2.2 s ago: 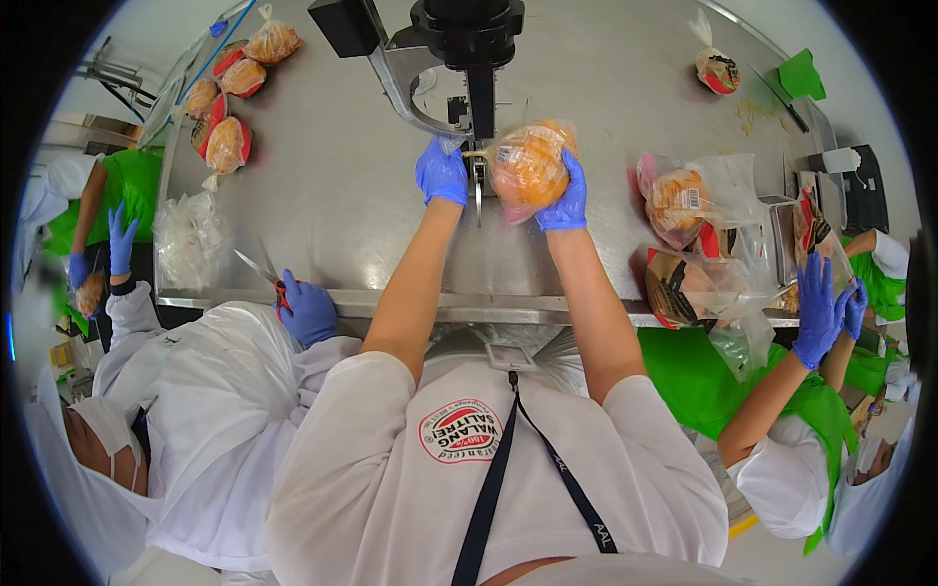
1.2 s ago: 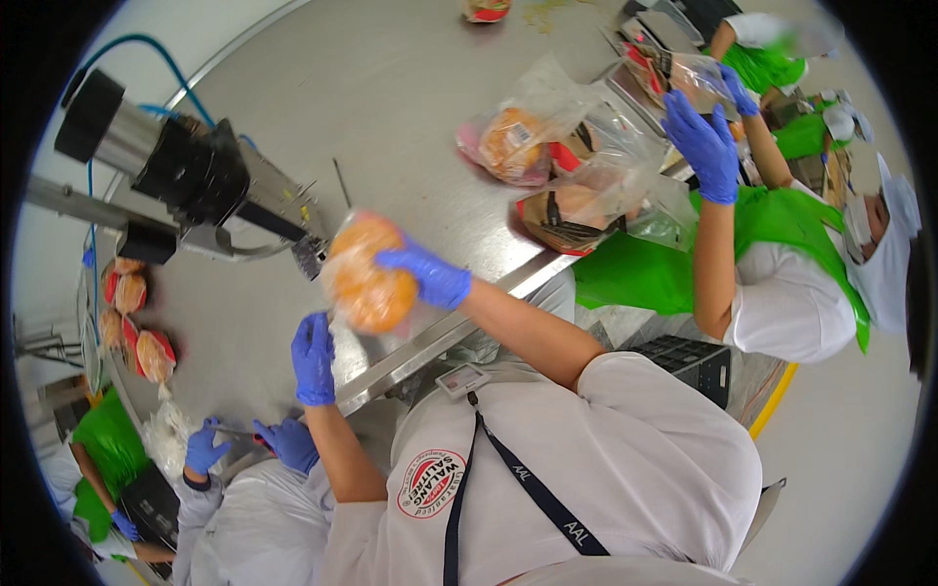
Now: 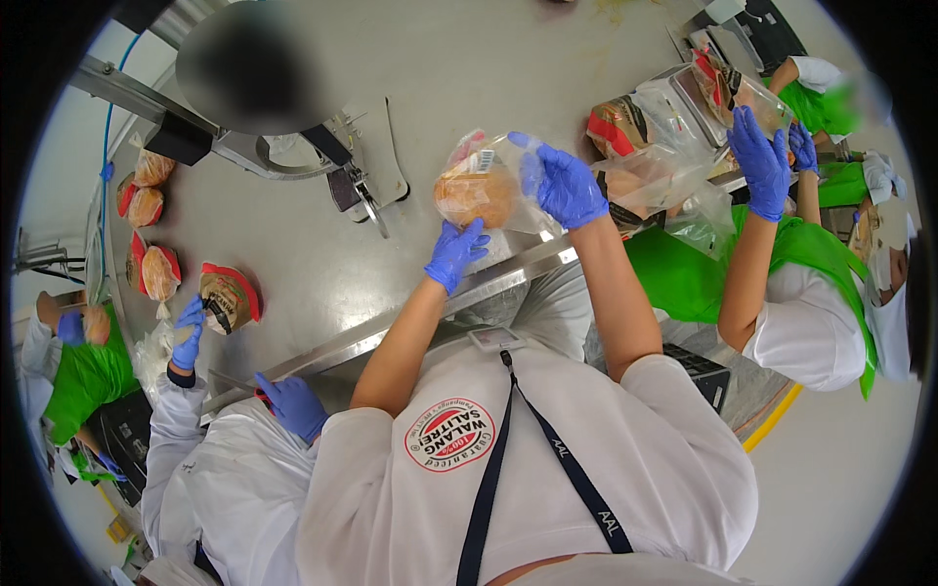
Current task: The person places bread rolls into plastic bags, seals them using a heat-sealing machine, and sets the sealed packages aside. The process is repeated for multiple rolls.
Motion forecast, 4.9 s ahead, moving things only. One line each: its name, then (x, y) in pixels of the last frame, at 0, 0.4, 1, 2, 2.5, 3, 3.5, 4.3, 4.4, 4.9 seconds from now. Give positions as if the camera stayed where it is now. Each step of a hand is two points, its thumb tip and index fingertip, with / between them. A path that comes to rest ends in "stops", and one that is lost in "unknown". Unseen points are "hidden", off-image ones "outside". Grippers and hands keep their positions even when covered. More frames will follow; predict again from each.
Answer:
round ham in printed plastic bag: (476, 192) (472, 190) (490, 193) (501, 225) (497, 216) (500, 170) (498, 170) (455, 204) (444, 191) (456, 212)
left hand: (479, 221)/(472, 215) (459, 221)/(456, 229) (455, 211)/(460, 212) (472, 165)/(466, 163) (442, 155)/(456, 165) (539, 257)/(500, 219) (532, 245)/(505, 222) (544, 254)/(550, 233) (555, 202)/(546, 177) (490, 153)/(481, 163)
right hand: (547, 151)/(520, 143) (492, 189)/(488, 166) (507, 189)/(496, 184) (524, 229)/(513, 188) (534, 217)/(526, 184) (518, 186)/(516, 177) (516, 191)/(511, 184) (501, 198)/(494, 193) (519, 182)/(503, 185) (512, 230)/(508, 215)

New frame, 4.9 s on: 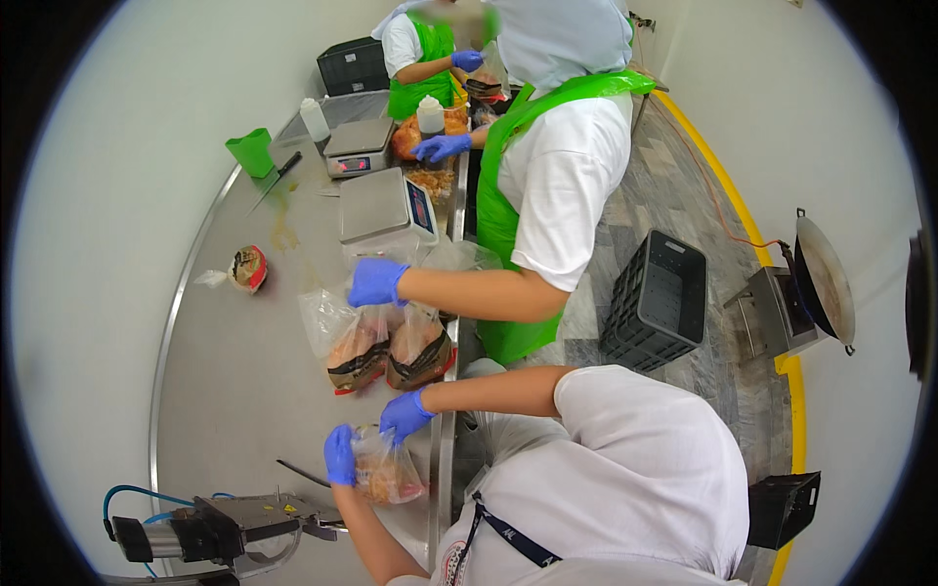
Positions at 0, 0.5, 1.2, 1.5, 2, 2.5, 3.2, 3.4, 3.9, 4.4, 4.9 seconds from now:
round ham in printed plastic bag: (384, 469) (378, 476) (383, 482) (384, 483) (371, 487) (368, 465) (368, 476) (368, 479) (371, 479) (368, 468) (347, 446)
left hand: (346, 429)/(353, 435) (317, 490)/(331, 488) (355, 468)/(352, 460) (358, 488)/(338, 477) (354, 479)/(347, 469) (369, 479)/(360, 478) (352, 480)/(346, 478) (358, 471)/(346, 472) (366, 471)/(352, 473) (324, 479)/(334, 469) (309, 474)/(323, 485)
right hand: (402, 450)/(394, 444) (366, 472)/(327, 436) (374, 483)/(351, 459) (366, 490)/(348, 483) (379, 496)/(347, 480) (363, 505)/(354, 502) (350, 470)/(343, 466) (354, 474)/(344, 468) (359, 472)/(348, 466) (371, 472)/(342, 449) (368, 460)/(332, 414)

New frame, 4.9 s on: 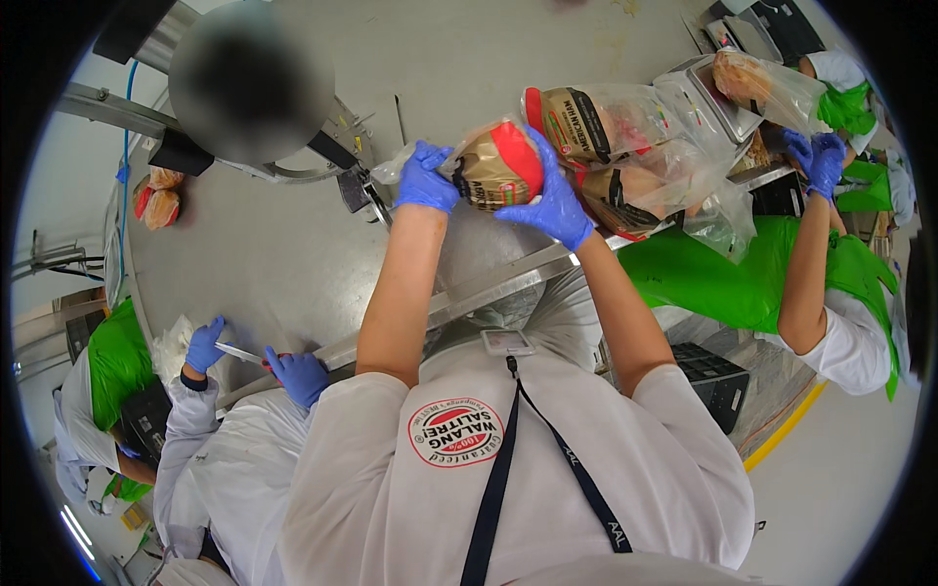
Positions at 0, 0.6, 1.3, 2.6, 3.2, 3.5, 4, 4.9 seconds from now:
round ham in printed plastic bag: (497, 166) (493, 195) (481, 201) (551, 165) (545, 204) (504, 222) (491, 223) (404, 160)
left hand: (419, 136)/(419, 159) (437, 159)/(451, 183) (455, 167)/(462, 180) (443, 79)/(454, 119) (433, 84)/(445, 139) (423, 155)/(427, 187) (416, 202)/(418, 222) (356, 170)/(359, 173)
right hand: (509, 203)/(533, 133) (505, 167)/(501, 155) (486, 197)/(481, 183) (595, 189)/(536, 156) (589, 179)/(548, 149) (562, 210)/(534, 166) (510, 269)/(533, 148) (422, 141)/(427, 111)

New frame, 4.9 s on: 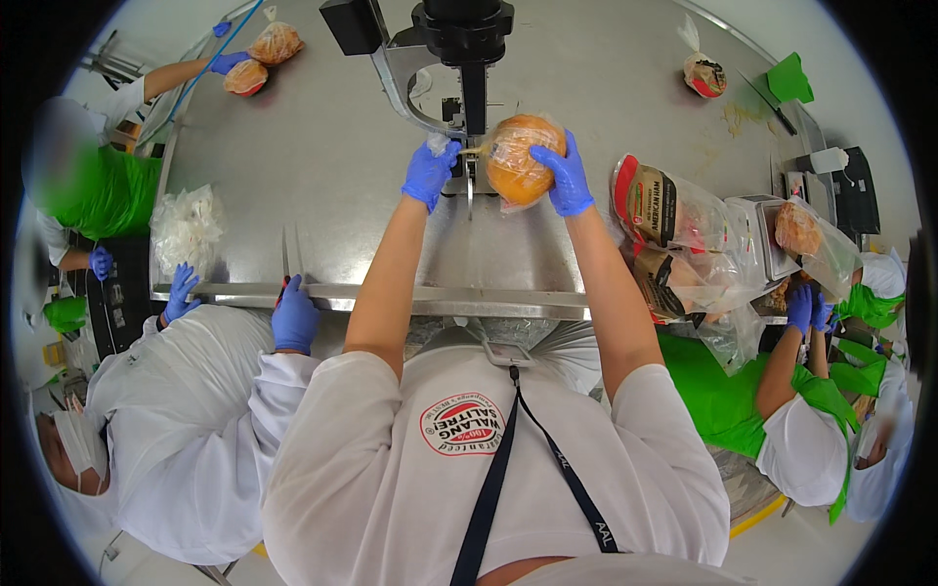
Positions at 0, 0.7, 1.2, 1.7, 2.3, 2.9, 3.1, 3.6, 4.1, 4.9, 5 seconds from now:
round ham in printed plastic bag: (523, 158) (518, 170) (456, 196) (283, 176) (251, 258) stops
round ham in printed plastic bag: (655, 204) (655, 204) (655, 204) (650, 205) (561, 223) (571, 228) (555, 249) (567, 243) stops
left hand: (457, 143)/(456, 148) (452, 149)/(457, 153) (346, 156)/(349, 176) (280, 165)/(270, 154) (564, 234)/(546, 190) (598, 215)/(591, 182) (582, 222)/(581, 221) (567, 245)/(570, 205) (588, 238)/(592, 225) (569, 217)/(562, 206) (568, 211)/(560, 198)
right hand: (534, 151)/(545, 129) (545, 158)/(520, 150) (592, 166)/(590, 155) (683, 206)/(688, 211) (648, 195)/(635, 198) (679, 194)/(698, 184) (605, 250)/(630, 233) (579, 217)/(568, 204) (551, 240)/(566, 214) (608, 239)/(599, 226) (607, 229)/(590, 219)

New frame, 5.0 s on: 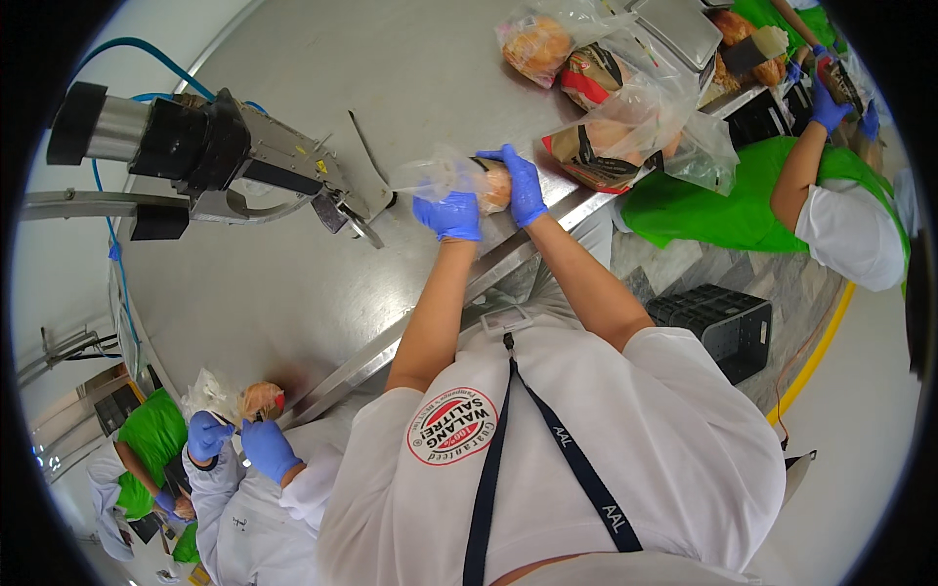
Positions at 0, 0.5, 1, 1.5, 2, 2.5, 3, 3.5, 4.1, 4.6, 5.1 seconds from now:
round ham in printed plastic bag: (488, 185) (449, 208) (444, 188) (460, 171) (475, 190) (471, 197) (463, 199) (470, 170) (458, 213) (430, 230) (380, 175)
left hand: (458, 166)/(443, 161) (421, 193)/(428, 185) (409, 170)/(418, 170) (380, 124)/(384, 149) (404, 170)/(414, 174) (439, 173)/(441, 167) (411, 173)/(420, 178) (372, 120)/(376, 152) (337, 180)/(344, 214) (342, 222)/(349, 219) (328, 197)/(331, 197)
right hand: (504, 152)/(484, 155) (439, 197)/(433, 180) (448, 179)/(453, 143) (497, 152)/(466, 152) (469, 195)/(479, 145) (467, 190)/(460, 176) (468, 212)/(466, 161) (521, 174)/(490, 140) (484, 252)/(467, 125) (468, 169)/(427, 176) (403, 131)/(379, 139)

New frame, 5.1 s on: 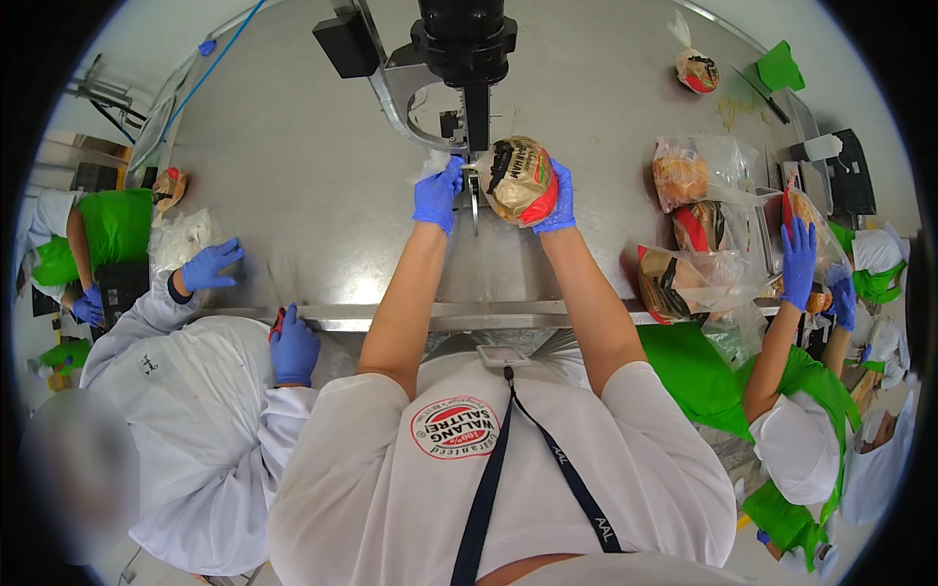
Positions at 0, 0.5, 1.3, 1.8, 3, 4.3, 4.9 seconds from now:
round ham in printed plastic bag: (519, 180) (511, 184) (411, 220) (303, 190) (393, 277) stops
round ham in printed plastic bag: (680, 174) (680, 174) (680, 174) (671, 176) (579, 238) (547, 230) (574, 216)
left hand: (456, 160)/(457, 162) (459, 167)/(461, 170) (315, 195)/(322, 203) (291, 202)/(275, 193) (553, 217)/(564, 204) (512, 187)/(537, 194) (517, 149)/(526, 168)
right hand: (554, 161)/(530, 151) (550, 171)/(526, 165) (667, 166)/(693, 167) (720, 165)/(712, 158) (531, 230)/(536, 205) (560, 250)/(586, 209) (594, 263)/(637, 206)

